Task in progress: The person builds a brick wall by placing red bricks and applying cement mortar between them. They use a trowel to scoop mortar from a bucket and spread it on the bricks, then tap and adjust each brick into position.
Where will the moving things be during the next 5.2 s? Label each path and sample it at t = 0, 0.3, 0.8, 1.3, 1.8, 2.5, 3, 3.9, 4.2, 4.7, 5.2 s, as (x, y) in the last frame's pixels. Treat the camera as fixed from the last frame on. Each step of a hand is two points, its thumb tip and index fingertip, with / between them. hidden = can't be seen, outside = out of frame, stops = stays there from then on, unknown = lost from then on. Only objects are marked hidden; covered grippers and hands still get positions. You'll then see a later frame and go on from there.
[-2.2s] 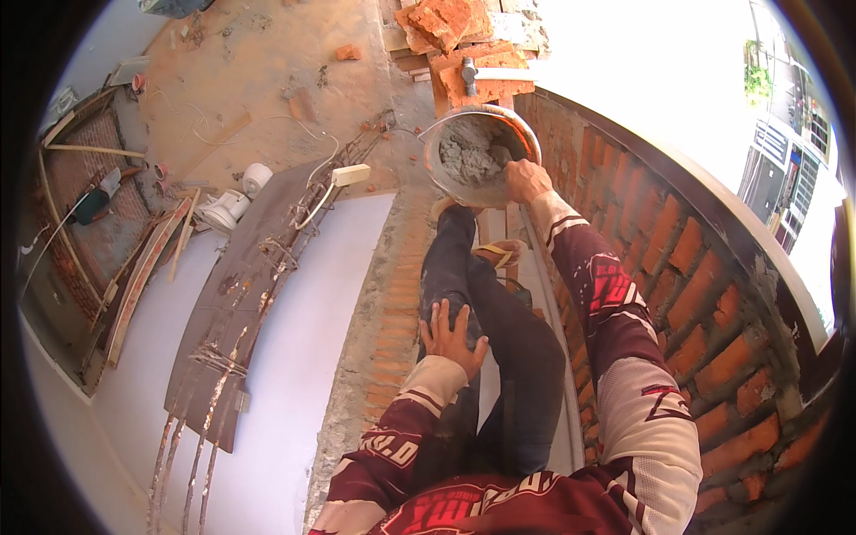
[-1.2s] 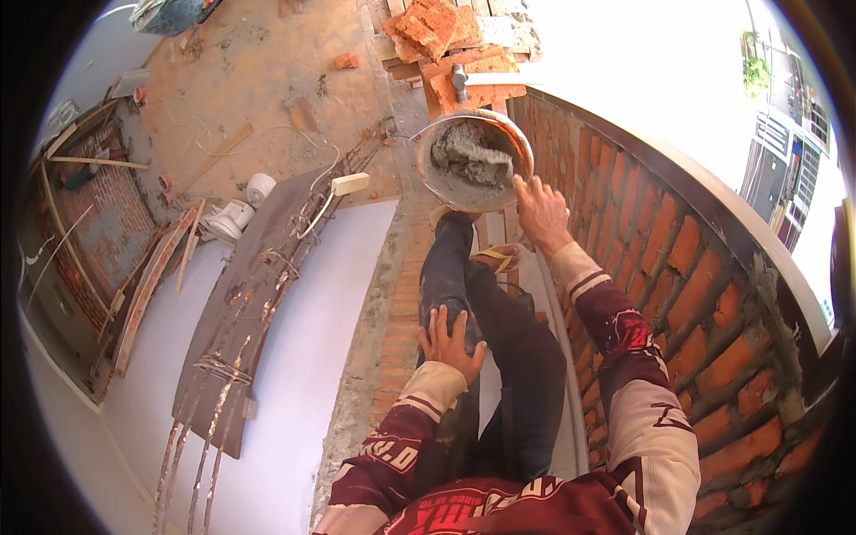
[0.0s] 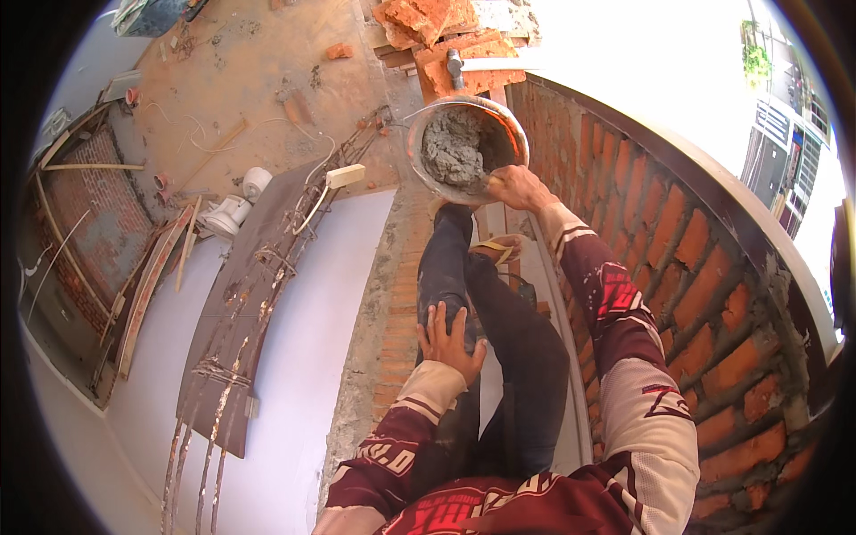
wooden-handled trowel: (481, 179) (487, 162) (485, 175) (464, 176) (496, 200) (604, 516) outside outside outside outside (583, 431)
left hand: (480, 344)/(461, 309) (480, 343)/(461, 307) (483, 341)/(462, 306) (481, 342)/(461, 307) (478, 328)/(458, 293) (370, 256)/(375, 224) (593, 244)/(598, 222) (635, 294)/(626, 275) (631, 294)/(619, 275) (578, 242)/(568, 220) (428, 303)/(411, 280)
right hand: (495, 187)/(494, 186) (506, 189)/(499, 166) (494, 185)/(501, 185) (476, 178)/(479, 180) (509, 224)/(511, 209) outside/(587, 517) outside outside outside outside (573, 450)/(579, 437)

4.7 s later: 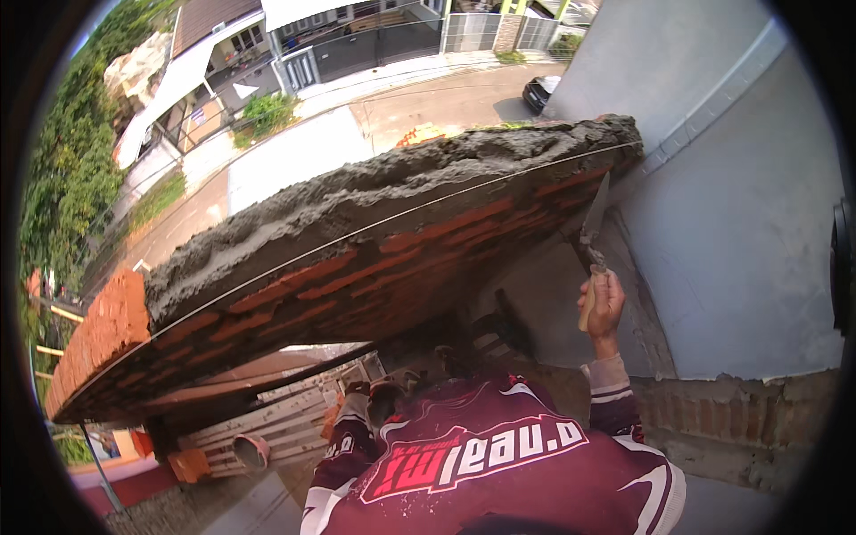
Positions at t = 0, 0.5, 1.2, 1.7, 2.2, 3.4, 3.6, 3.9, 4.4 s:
wooden-handled trowel: (593, 254) (464, 331) (381, 391) (393, 393) (384, 382) (380, 379) (387, 382) stops
left hand: (378, 381)/(377, 382) (435, 423)/(433, 428) (414, 414)/(419, 422) (398, 414)/(404, 412) stops
right hand: (602, 276)/(590, 272) (479, 332)/(474, 327) (384, 389)/(386, 385) (397, 389)/(395, 386) (386, 378)/(387, 375) (381, 373)/(382, 371) (387, 379)/(389, 374) (393, 382)/(394, 376) (389, 377)/(386, 377)

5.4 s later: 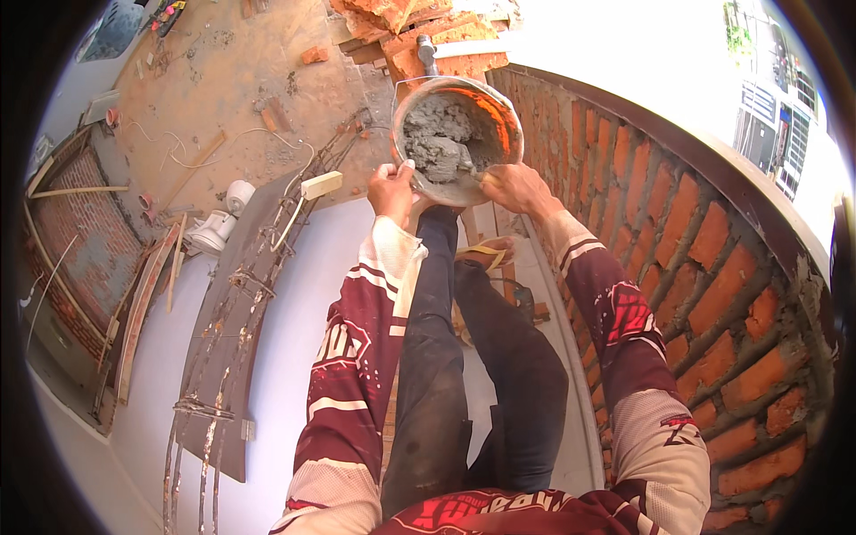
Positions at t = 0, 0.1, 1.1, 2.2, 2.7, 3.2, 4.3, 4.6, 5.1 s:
wooden-handled trowel: (471, 173) (468, 171) (632, 493) outside outside (516, 532) (526, 293) (466, 165) (466, 165)
left hand: (409, 161)/(407, 170) (403, 161)/(401, 169) (430, 222)/(409, 201) (628, 258)/(611, 234) (627, 249)/(608, 220) (596, 205)/(577, 164) (418, 385)/(390, 362) (419, 250)/(400, 237) (393, 88)/(382, 74)
right hand: (484, 183)/(492, 181) (485, 184)/(491, 182) outside/(619, 534) outside outside outside (533, 332)/(540, 317) (504, 180)/(521, 153) (491, 64)/(497, 54)

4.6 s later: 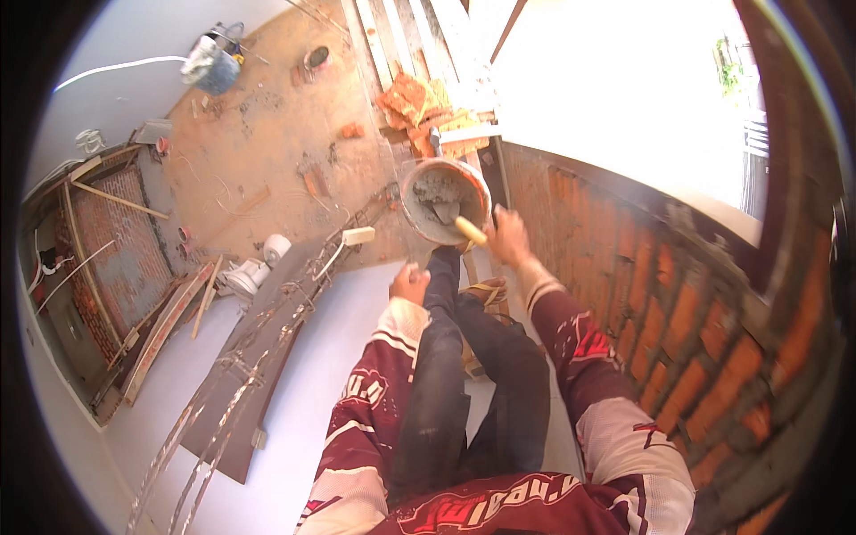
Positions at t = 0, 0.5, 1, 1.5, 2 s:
hammer with pale handle: (459, 135) (453, 140) (478, 74) (441, 69) (441, 69)
red clay brick: (451, 138) (451, 138) (457, 135) (463, 128) (359, 229)
left hand: (427, 274)/(415, 267) (413, 165)/(406, 155) (465, 156)/(447, 116) (466, 148)/(454, 103) (384, 239)/(339, 217)
right hand: (485, 226)/(497, 208) (479, 147)/(482, 140) (486, 98)/(489, 101) (503, 132)/(511, 118) (464, 137)/(445, 111)

